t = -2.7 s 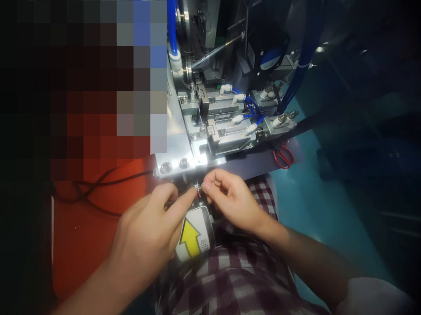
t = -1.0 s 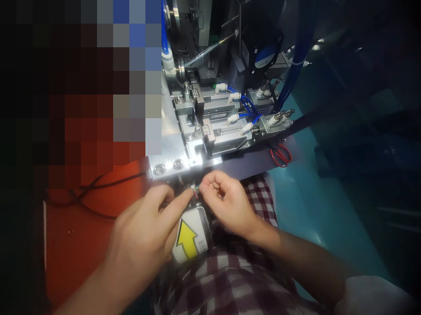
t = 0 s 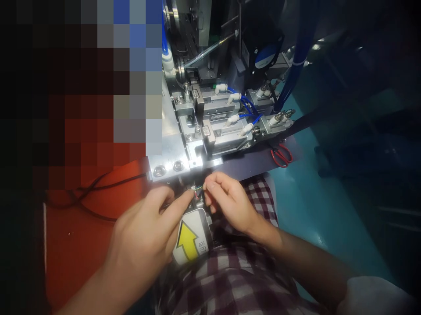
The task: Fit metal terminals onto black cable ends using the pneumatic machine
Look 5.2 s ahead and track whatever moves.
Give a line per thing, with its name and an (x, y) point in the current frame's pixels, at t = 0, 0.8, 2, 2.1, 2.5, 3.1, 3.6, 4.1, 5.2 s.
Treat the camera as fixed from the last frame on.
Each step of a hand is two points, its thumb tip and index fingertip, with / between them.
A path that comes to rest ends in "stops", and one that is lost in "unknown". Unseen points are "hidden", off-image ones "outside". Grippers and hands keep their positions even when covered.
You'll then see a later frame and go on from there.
black cable with stripped wire ends: (196, 191) (195, 192) (194, 189) (195, 189) (188, 193) (191, 192) (190, 192) (167, 203) (137, 216)
left hand: (174, 207)/(187, 194) (176, 206)/(187, 193) (172, 209)/(188, 193) (174, 208)/(188, 193) (168, 210)/(182, 198) (168, 209)/(183, 197) (169, 209)/(182, 196) (144, 214)/(146, 207) (110, 231)/(126, 222)
right hand: (203, 185)/(205, 194) (197, 199)/(201, 204) (196, 184)/(202, 191) (195, 182)/(202, 192) (195, 182)/(202, 196) (198, 180)/(205, 193) (198, 182)/(202, 194) (198, 183)/(204, 195) (241, 202)/(236, 208)

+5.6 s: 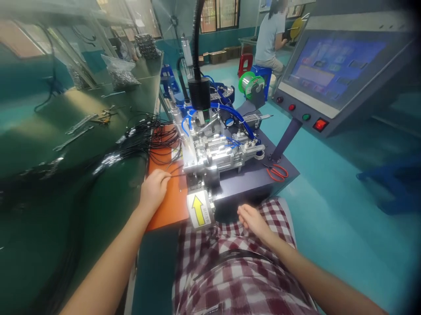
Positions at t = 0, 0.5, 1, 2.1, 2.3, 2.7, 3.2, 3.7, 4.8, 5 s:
black cable with stripped wire ends: hidden hidden (149, 228) (205, 185) (201, 183) (200, 185) stops
left hand: (174, 177)/(172, 176) (134, 229)/(146, 231) (131, 226)/(140, 228) (202, 186)/(204, 189) (200, 185)/(202, 185) (200, 185)/(198, 189) (199, 184)/(195, 194) (200, 185)/(197, 193) stops
right hand: (235, 206)/(239, 216) (230, 222)/(240, 232) (228, 208)/(236, 217) (206, 185)/(209, 187) (202, 183)/(205, 185) (202, 188)/(204, 190) (198, 192)/(200, 195) (200, 185)/(202, 187) stops

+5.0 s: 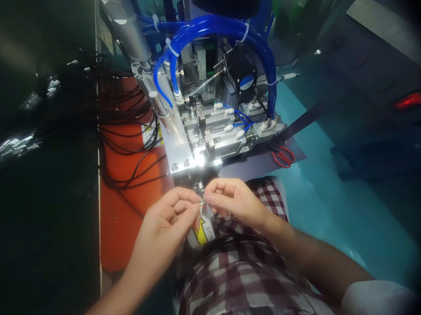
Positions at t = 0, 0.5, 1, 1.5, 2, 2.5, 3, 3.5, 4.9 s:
black cable with stripped wire ends: (201, 204) (206, 208) (199, 201) (196, 198) (198, 199) (201, 187) stops
left hand: (203, 202)/(199, 206) (210, 209)/(204, 209) (198, 202)/(193, 211) (197, 197)/(191, 211) (200, 201)/(195, 205) (188, 199)/(196, 192) (186, 197)/(196, 188) stops
right hand: (201, 200)/(209, 204) (204, 202)/(212, 206) (203, 193)/(209, 199) (197, 194)/(203, 202) (199, 194)/(208, 203) (203, 181)/(211, 189) stops

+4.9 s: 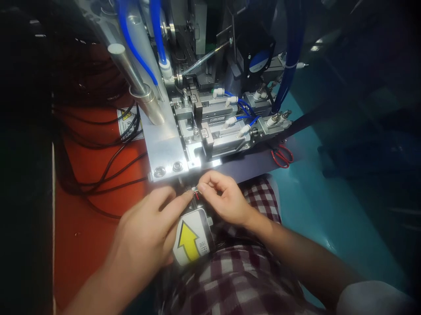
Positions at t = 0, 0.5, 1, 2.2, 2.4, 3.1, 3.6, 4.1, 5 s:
right hand: (197, 187)/(203, 194) (198, 192)/(203, 195) (198, 191)/(204, 194) (197, 187)/(204, 192) (198, 186)/(202, 193) (196, 184)/(203, 200) (204, 195)/(205, 203) (201, 184)/(207, 191) (197, 183)/(204, 196)

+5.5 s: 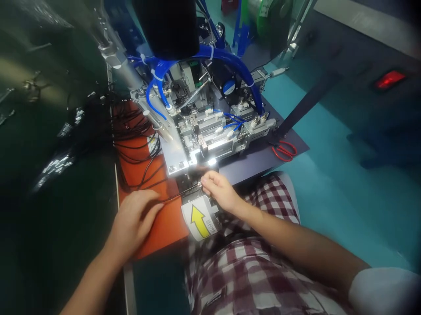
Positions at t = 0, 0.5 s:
left hand: (159, 203)/(161, 199) (142, 216)/(161, 205)

